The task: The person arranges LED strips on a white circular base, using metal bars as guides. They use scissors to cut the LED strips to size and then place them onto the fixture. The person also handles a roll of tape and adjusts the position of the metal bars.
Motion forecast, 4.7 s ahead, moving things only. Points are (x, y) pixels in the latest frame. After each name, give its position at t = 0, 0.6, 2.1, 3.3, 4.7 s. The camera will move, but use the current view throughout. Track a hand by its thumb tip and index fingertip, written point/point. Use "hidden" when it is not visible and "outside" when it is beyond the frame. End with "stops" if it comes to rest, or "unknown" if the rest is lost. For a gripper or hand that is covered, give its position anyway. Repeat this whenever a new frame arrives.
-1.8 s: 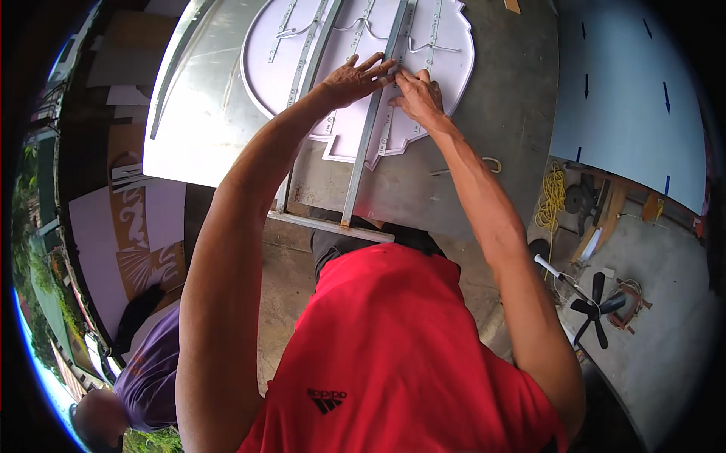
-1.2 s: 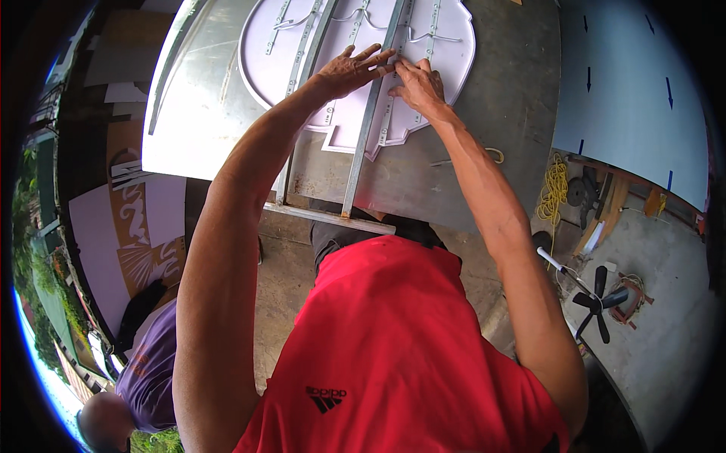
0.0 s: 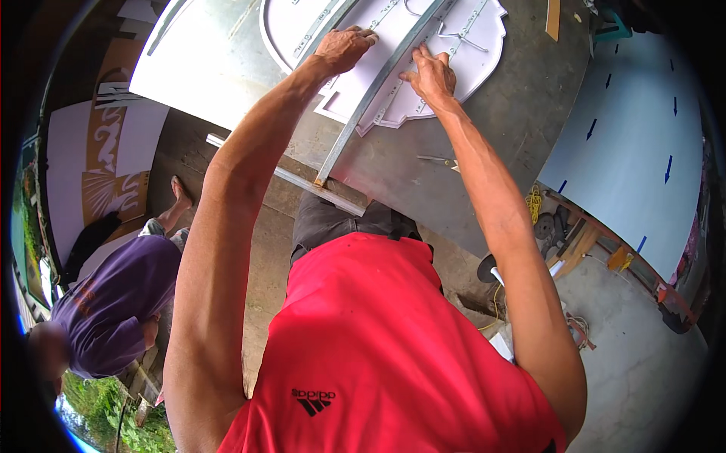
long white LED strip: (411, 70) (406, 69) (424, 46) (417, 55) (412, 62)
left hand: (356, 46)/(375, 35) (379, 138)/(375, 137) (368, 128)/(370, 130) (370, 126)/(373, 128) (373, 132)/(372, 131)
right hand: (404, 77)/(415, 57) (401, 75)/(414, 57) (395, 83)/(411, 59) (439, 122)/(444, 117) (447, 179)/(444, 173)

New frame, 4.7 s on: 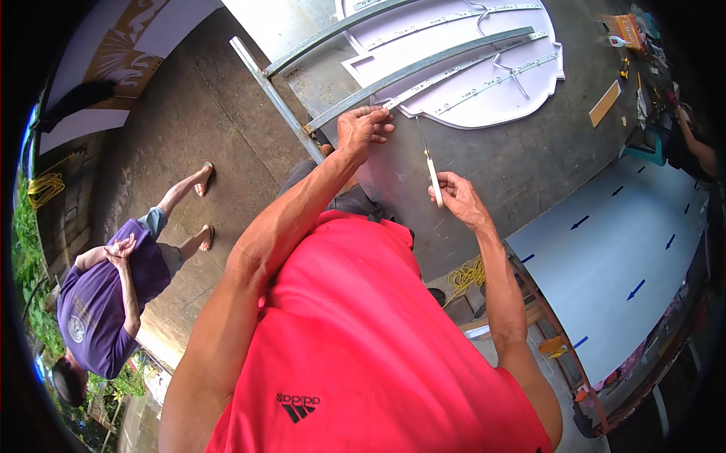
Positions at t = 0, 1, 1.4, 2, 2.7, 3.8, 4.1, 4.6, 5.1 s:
cream-handled scissors: (432, 172) (411, 144) (410, 143) (414, 150) (414, 148) (437, 181) (436, 181) (445, 180) (445, 180)
left hand: (385, 111)/(385, 111) (390, 121)/(389, 123) (391, 120)/(390, 125) (394, 128)/(393, 131) (393, 128)/(393, 131) (388, 142)/(383, 138) (387, 135)/(384, 136) (395, 126)/(389, 134) (395, 106)/(386, 118)
right hand: (432, 189)/(431, 183) (418, 161)/(418, 164) (418, 161)/(419, 165) (422, 169)/(424, 171) (424, 168)/(427, 170) (449, 196)/(451, 188) (449, 197)/(452, 186) (469, 159)/(472, 145) (469, 87)/(462, 66)

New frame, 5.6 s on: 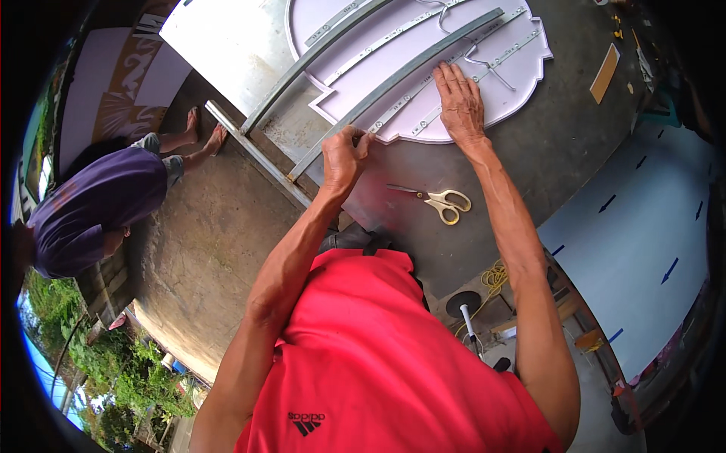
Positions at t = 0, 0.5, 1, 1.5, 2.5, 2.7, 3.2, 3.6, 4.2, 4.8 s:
long white LED strip: (431, 78) (429, 77) (431, 79) (433, 74) (429, 68) (426, 72) (426, 73) (430, 71) (442, 62) (444, 59)
left hand: (373, 133)/(363, 130) (371, 165)/(371, 132) (368, 170)/(369, 131) (361, 132)/(364, 125) (366, 125)/(365, 119) (382, 137)/(378, 118) (407, 151)/(375, 113) (400, 154)/(373, 115) (396, 147)/(375, 116) (403, 135)/(378, 114)
right hand: (449, 91)/(438, 68) (446, 88)/(437, 66) (438, 88)/(436, 70) (434, 82)/(437, 69) (442, 87)/(434, 66) (443, 88)/(434, 64) (444, 89)/(435, 64) (437, 89)/(434, 66) (502, 66)/(504, 53) (478, 74)/(489, 56)

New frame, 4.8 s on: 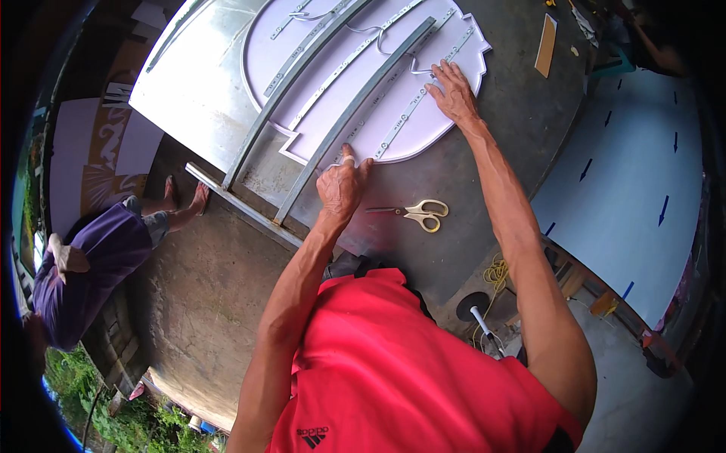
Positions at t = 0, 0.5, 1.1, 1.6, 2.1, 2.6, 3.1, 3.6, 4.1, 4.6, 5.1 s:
left hand: (371, 161)/(343, 146) (365, 159)/(345, 146) (365, 157)/(346, 150) (348, 162)/(345, 145) (350, 159)/(345, 148) stops
right hand: (427, 85)/(433, 65) (429, 85)/(434, 66) (447, 84)/(435, 66) stops

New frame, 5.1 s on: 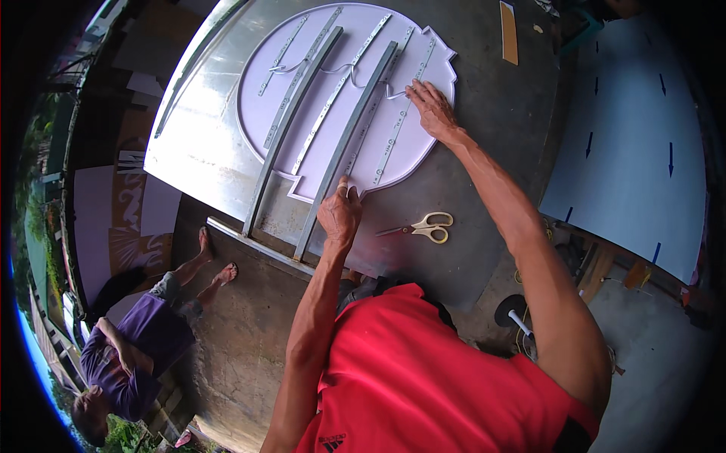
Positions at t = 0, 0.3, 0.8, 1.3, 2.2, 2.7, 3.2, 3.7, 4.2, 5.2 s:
cream-handled scissors: (420, 228) (420, 228) (421, 230) (419, 230) (420, 228) (431, 234) (444, 231) (443, 232) (435, 232) (438, 225)
left hand: (354, 189)/(346, 179) (371, 184)/(362, 177) (374, 183)/(368, 182) (388, 205)/(397, 195) (366, 182)/(360, 174) (370, 182)/(367, 179) (387, 164)/(373, 159) (383, 161)/(378, 156) stops
right hand: (422, 103)/(407, 89) (428, 105)/(409, 86) (432, 231)/(430, 218) (429, 241)/(432, 221) (437, 234)/(433, 224) (447, 242)/(447, 235) (450, 244)/(447, 238) (449, 250)/(448, 243) (439, 248)/(441, 244) (445, 241)/(445, 240)

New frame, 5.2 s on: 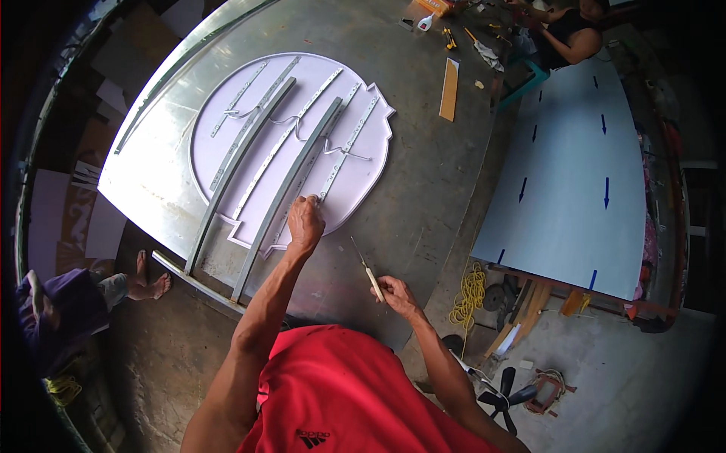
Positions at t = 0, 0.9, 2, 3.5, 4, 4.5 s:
cream-handled scissors: (369, 272) (400, 249) (398, 250) (441, 195) (444, 158) (443, 151)
shorter white LED strip: (346, 151) (346, 151) (345, 151) (378, 158) stops
left hand: (314, 211)/(316, 203) (315, 174)/(322, 164) (343, 156)/(347, 149) (406, 144)/(400, 148) (424, 130)/(423, 136) (423, 134)/(425, 138)
right hand: (375, 287)/(375, 285) (404, 264)/(413, 249) (403, 265)/(412, 250) (444, 205)/(437, 211) (451, 165)/(444, 174) (451, 159)/(443, 166)

